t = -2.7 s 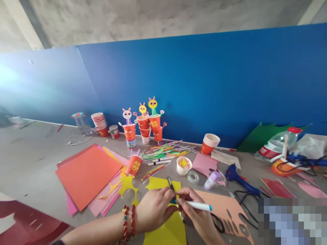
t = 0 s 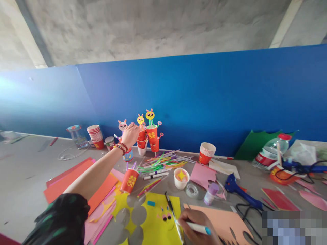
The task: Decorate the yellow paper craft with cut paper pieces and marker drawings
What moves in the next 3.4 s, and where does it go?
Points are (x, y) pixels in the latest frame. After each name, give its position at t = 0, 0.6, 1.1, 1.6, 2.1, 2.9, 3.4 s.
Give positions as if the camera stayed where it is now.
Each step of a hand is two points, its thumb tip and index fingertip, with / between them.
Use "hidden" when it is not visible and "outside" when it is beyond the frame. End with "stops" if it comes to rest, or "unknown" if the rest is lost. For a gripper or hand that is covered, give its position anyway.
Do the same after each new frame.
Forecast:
white marker with blue end: (195, 227) (195, 228) (194, 222) (189, 224) stops
left hand: (139, 131)/(140, 133) (138, 133)/(140, 132) (139, 139)/(141, 134) (165, 225)/(166, 210) (167, 228)/(169, 216) stops
right hand: (180, 217)/(183, 230) (180, 217)/(184, 230) (181, 213)/(180, 220) (178, 214)/(173, 212) (179, 217)/(182, 225) stops

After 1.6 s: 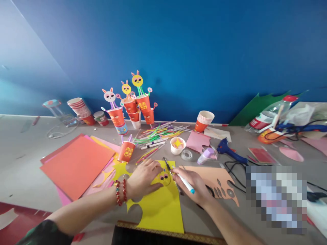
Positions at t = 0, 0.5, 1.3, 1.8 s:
right hand: (175, 175)/(170, 174) (175, 177)/(178, 182) stops

